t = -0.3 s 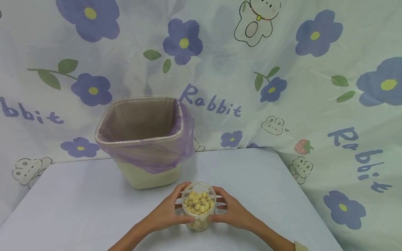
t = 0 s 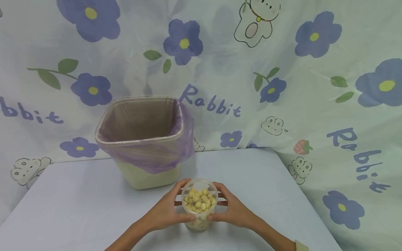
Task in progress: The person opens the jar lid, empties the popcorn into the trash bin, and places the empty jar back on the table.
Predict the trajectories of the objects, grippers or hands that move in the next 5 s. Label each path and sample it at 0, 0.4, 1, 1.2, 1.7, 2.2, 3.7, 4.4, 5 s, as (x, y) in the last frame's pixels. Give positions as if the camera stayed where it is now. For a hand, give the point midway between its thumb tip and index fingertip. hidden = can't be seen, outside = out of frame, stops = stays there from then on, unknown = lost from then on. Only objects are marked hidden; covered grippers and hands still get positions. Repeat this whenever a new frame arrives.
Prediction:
clear plastic jar: (200, 208) (202, 208) (203, 213) (204, 214) (207, 209) (210, 204) (213, 204) (216, 194) (212, 204)
clear round jar lid: (200, 197) (204, 197) (205, 199) (206, 201) (209, 198) (211, 194) (216, 193) (218, 185) (214, 193)
yellow popcorn: (200, 204) (203, 204) (204, 208) (206, 209) (208, 205) (211, 199) (215, 201) (217, 190) (213, 201)
left hand: (186, 199) (189, 198) (195, 199) (198, 199) (202, 198) (205, 194) (199, 187) (207, 185) (203, 191)
right hand: (201, 200) (199, 201) (199, 203) (200, 205) (202, 204) (203, 200) (207, 200) (210, 191) (206, 200)

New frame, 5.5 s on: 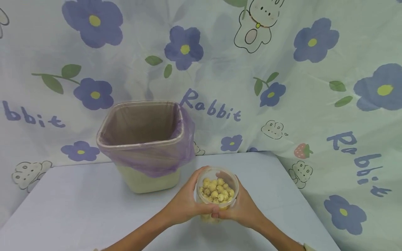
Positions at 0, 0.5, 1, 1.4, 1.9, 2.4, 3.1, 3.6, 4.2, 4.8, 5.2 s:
clear plastic jar: (215, 197) (213, 205) (215, 198) (217, 196) (215, 201) (216, 197) (216, 200) (218, 196) (217, 199) stops
yellow popcorn: (217, 193) (214, 202) (216, 195) (218, 193) (216, 197) (218, 193) (217, 197) (219, 193) (218, 196) stops

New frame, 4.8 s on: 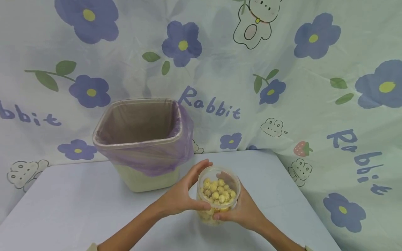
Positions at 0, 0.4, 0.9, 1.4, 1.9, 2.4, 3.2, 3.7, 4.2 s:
clear plastic jar: (216, 197) (215, 200) (217, 197) (215, 201) (217, 198) (216, 202) (218, 196) (219, 195) (225, 196)
clear round jar lid: (219, 186) (217, 189) (220, 186) (218, 189) (220, 187) (219, 190) (220, 183) (214, 177) (173, 176)
yellow popcorn: (217, 195) (216, 197) (218, 193) (217, 197) (218, 194) (217, 198) (219, 191) (219, 191) (226, 194)
left hand: (204, 181) (205, 185) (206, 182) (206, 187) (208, 185) (207, 187) (209, 183) (202, 177) (162, 177)
right hand: (210, 194) (210, 196) (211, 193) (210, 196) (211, 194) (209, 197) (212, 190) (212, 191) (219, 192)

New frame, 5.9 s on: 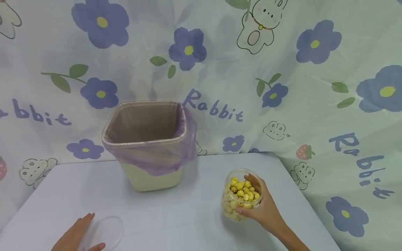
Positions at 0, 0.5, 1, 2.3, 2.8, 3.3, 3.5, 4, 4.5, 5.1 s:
clear plastic jar: (241, 195) (241, 186) (241, 176) (241, 150) (230, 126) (213, 106) (205, 102) (190, 103) stops
yellow popcorn: (241, 195) (241, 186) (241, 177) (241, 150) (230, 125) (213, 106) (205, 104) (190, 106) (184, 112) (182, 111)
right hand: (236, 191) (236, 183) (236, 174) (237, 147) (224, 125) (207, 106) (199, 104) (182, 104) (177, 105) (174, 104)

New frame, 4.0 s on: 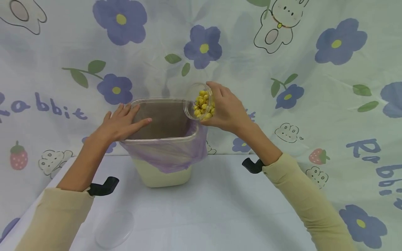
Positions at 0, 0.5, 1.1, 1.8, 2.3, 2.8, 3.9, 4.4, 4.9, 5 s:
clear plastic jar: (204, 102) (201, 104) (201, 102) (198, 101) stops
yellow popcorn: (204, 105) (198, 111) (195, 109) (194, 108) (195, 103) (194, 105) (191, 110) (191, 109) (194, 106) (194, 106)
right hand: (197, 103) (190, 104) (187, 103) (184, 98) (183, 95) stops

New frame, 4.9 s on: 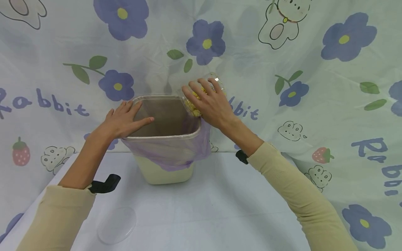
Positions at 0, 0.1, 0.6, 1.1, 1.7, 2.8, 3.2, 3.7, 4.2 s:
clear plastic jar: (201, 96) (201, 96) (202, 94) (201, 93) (199, 92) (198, 92) (225, 98) (256, 130) (276, 162)
yellow popcorn: (196, 103) (196, 103) (199, 100) (184, 116) (186, 123) hidden hidden hidden hidden
right hand: (186, 91) (186, 91) (187, 91) (185, 94) (184, 94) (194, 93) (220, 91) (252, 122) (275, 154)

